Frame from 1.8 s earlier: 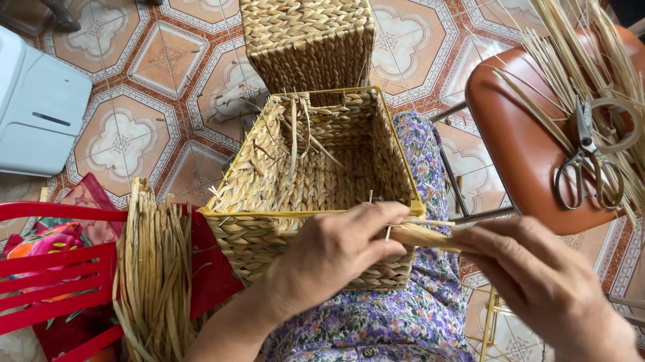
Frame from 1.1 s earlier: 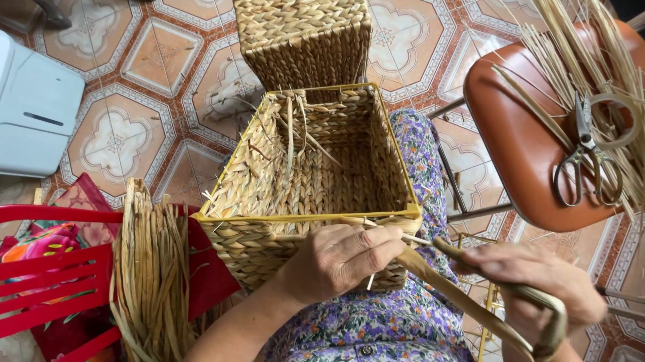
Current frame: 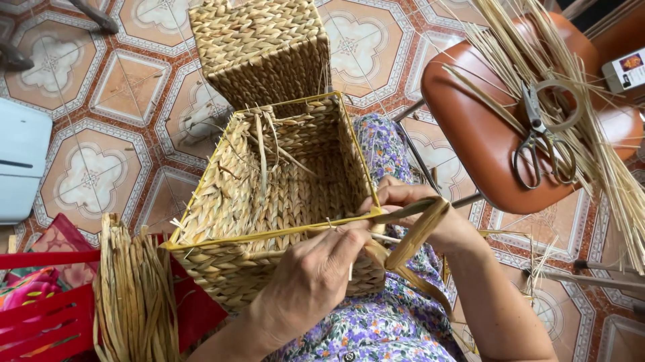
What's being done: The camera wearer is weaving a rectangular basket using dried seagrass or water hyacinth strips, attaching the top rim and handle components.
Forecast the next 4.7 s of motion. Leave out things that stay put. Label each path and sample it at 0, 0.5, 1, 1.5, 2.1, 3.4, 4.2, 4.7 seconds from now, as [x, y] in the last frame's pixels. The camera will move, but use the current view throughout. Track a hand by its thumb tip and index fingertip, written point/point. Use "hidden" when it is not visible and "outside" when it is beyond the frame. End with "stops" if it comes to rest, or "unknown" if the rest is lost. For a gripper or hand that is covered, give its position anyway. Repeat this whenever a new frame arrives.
rectangular woven basket with yellow wire rim: [277, 196] [275, 189] [276, 205] [281, 210] [285, 208] [281, 203] [268, 204] [303, 213]
short dried water hyacinth strip: [421, 226] [407, 234] [378, 243] [397, 193] [442, 185] [434, 179] [297, 129] [308, 205]
long greenish dried water hyacinth strip: [421, 285] [411, 273] [414, 289] [418, 289] [429, 297] [389, 224] [347, 64] [338, 95]
left hand: [351, 245]/[363, 230] [358, 259]/[355, 240] [367, 279]/[361, 255] [381, 258]/[367, 239] [374, 238]/[366, 201] [362, 220]/[384, 187] [273, 188]/[269, 183] [163, 231]/[119, 226]
right hand: [379, 222]/[367, 213] [378, 211]/[385, 209] [392, 194]/[398, 193] [423, 166]/[429, 169] [496, 160]/[502, 167] [425, 230]/[398, 205] [378, 200]/[378, 189] [430, 138]/[420, 133]

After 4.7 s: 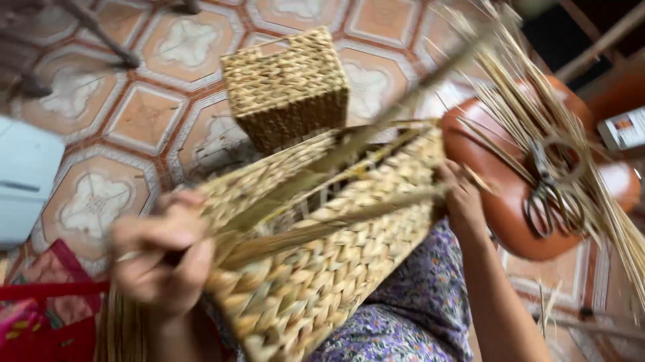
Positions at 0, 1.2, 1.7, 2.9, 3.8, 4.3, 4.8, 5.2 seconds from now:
rectangular woven basket with yellow wire rim: [322, 231] [308, 197] [285, 204] [291, 200] [298, 200] [296, 199] [292, 195] [279, 201]
short dried water hyacinth strip: [338, 223] [280, 237] [282, 237] [264, 266] [271, 186] [269, 205] [274, 203] [266, 205]
long greenish dried water hyacinth strip: [373, 126] [333, 185] [322, 242] [288, 206] [325, 211] [298, 251] [294, 243] [302, 227]
left hand: [200, 238]/[165, 230] [219, 224]/[204, 210] [213, 225]/[206, 220] [219, 219]/[216, 215] [224, 211]/[222, 210] [233, 219]/[234, 211] [223, 217]/[218, 212] [212, 207]/[211, 203]
right hand: [439, 170]/[429, 165] [418, 184]/[428, 171] [267, 232]/[256, 216] [301, 218]/[311, 209] [253, 219]/[249, 211] [293, 209]/[302, 193] [304, 213]/[313, 196] [294, 238]/[289, 226]

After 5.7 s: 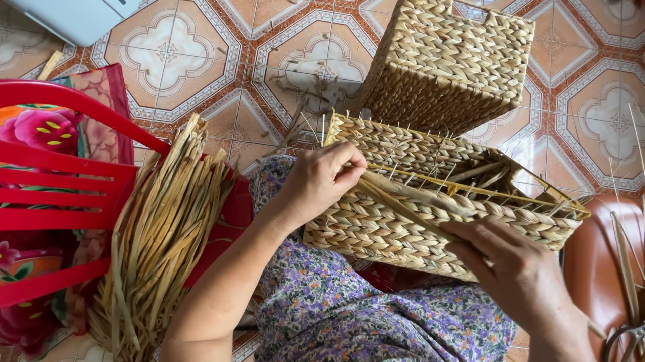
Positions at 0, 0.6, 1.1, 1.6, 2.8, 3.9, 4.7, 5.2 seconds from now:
short dried water hyacinth strip: [418, 197] [382, 186] [392, 229] [393, 230] [407, 221] [418, 196] [426, 198] [402, 242]
long greenish dried water hyacinth strip: [443, 233] [478, 142] [498, 205] [428, 200] hidden [524, 246] [513, 196] [471, 251]
left hand: [362, 166]/[356, 164] [363, 163]/[358, 162] [374, 165]/[375, 172] [369, 167]/[367, 154] [389, 171]/[392, 172] [406, 199]/[411, 181] [389, 170]/[392, 170] [406, 173]/[402, 176]
right hand: [451, 248]/[446, 227] [402, 190]/[404, 180] [409, 201]/[426, 174] [428, 214]/[437, 199] [427, 206]/[437, 181] [449, 200]/[451, 191] [460, 208]/[463, 201] [404, 199]/[411, 190]

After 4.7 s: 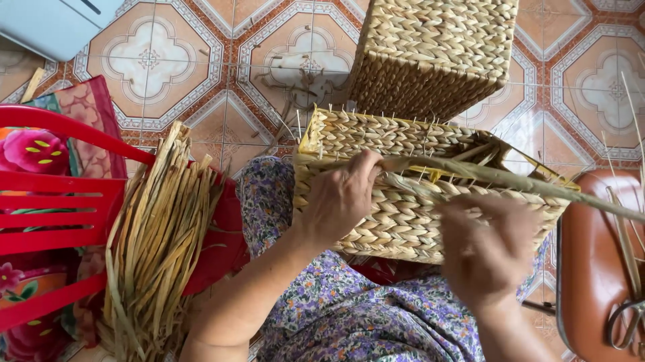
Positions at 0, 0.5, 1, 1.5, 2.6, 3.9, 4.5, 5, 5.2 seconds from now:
short dried water hyacinth strip: [415, 188] [396, 235] [401, 220] [412, 198] [421, 184] [425, 193] stops
long greenish dried water hyacinth strip: [504, 179] [469, 239] [434, 191] [472, 210] [430, 211] [435, 232] stops
left hand: [370, 165]/[372, 165] [388, 166]/[384, 170] [391, 172]/[394, 171] [391, 175]/[390, 171] [388, 165]/[392, 158] [299, 161]/[295, 159] [294, 152]/[288, 157] [206, 190]/[204, 187] [166, 189]/[160, 189]
right hand: [438, 198]/[440, 191] [385, 193]/[390, 183] [444, 206]/[468, 199] [429, 223]/[415, 213] [440, 191]/[454, 186] [532, 264]/[508, 256] [531, 256]/[514, 236] [497, 246]/[481, 234] [497, 247]/[482, 234]

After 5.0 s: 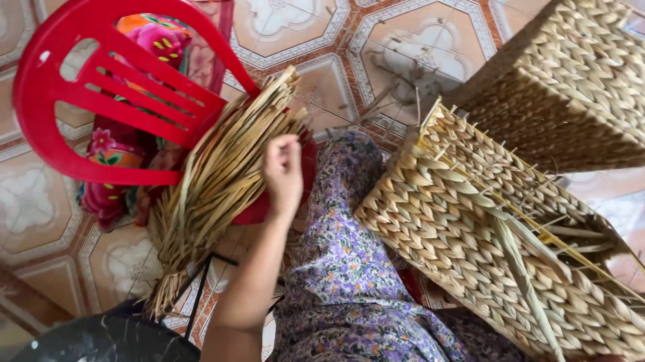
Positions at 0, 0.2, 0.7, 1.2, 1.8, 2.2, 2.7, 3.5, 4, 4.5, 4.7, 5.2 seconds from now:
long greenish dried water hyacinth strip: [526, 287] [526, 287] [526, 287] [526, 287] [526, 287] [535, 290] [515, 282] [637, 312] [588, 225] [542, 251] [546, 253] [592, 293]
long golden dried water hyacinth strip: hidden hidden hidden [277, 92] outside [616, 356] outside [577, 269] [610, 352] [530, 316] [553, 325] [579, 327]
left hand: [297, 143]/[296, 139] [256, 127]/[251, 124] [253, 118]/[249, 114] [270, 113]/[271, 104] [491, 259]/[504, 242] [502, 216]/[510, 207] [484, 225]/[497, 222] [514, 224]/[514, 218] [512, 215]/[519, 210] [519, 223]/[511, 221] [534, 239]/[544, 235] [536, 225]/[534, 215]
right hand: [550, 321]/[535, 300] [551, 322]/[536, 301] [594, 331]/[575, 300] outside/[639, 358] outside outside [513, 227]/[525, 210] [560, 269]/[570, 257] [530, 229]/[566, 211] [554, 269]/[584, 257] [555, 270]/[576, 271] [517, 277]/[544, 262]

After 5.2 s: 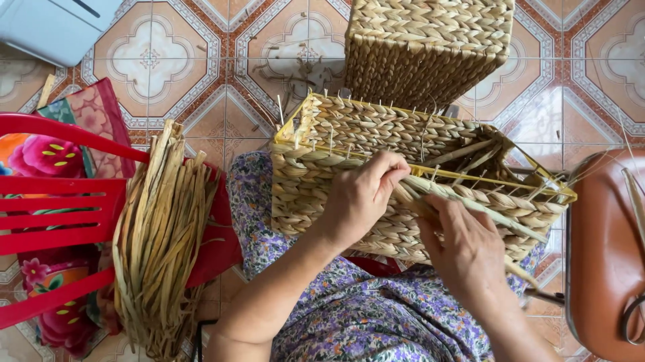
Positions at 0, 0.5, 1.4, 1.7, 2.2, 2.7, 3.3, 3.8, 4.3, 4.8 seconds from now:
rectangular woven basket with yellow wire rim: [415, 183] [408, 185] [400, 188] [397, 188] [397, 188] [399, 185] [407, 183] [401, 184] [396, 182] [389, 181]
long greenish dried water hyacinth strip: [474, 206] [516, 126] [446, 237] [445, 242] [453, 246] [460, 243] [471, 239] [471, 239] [469, 247] [465, 249]
long golden dried water hyacinth strip: [474, 241] [431, 176] [482, 171] [469, 76] [415, 163] [424, 163] [463, 162] [468, 171] [469, 177] [474, 187]
left hand: [403, 171]/[398, 162] [414, 193]/[405, 189] [407, 203]/[399, 183] [407, 199]/[397, 177] [393, 179]/[385, 168] [388, 175]/[382, 164] [376, 175]/[373, 144] [386, 176]/[386, 137] [423, 158]/[425, 151] [437, 189]/[435, 177]
right hand: [418, 220]/[430, 197] [457, 172]/[442, 157] [430, 154]/[418, 146] [396, 173]/[385, 171] [402, 161]/[396, 163] [443, 150]/[443, 156] [531, 134]/[534, 133] [437, 167]/[431, 168] [449, 165]/[433, 165] [442, 152]/[430, 155]

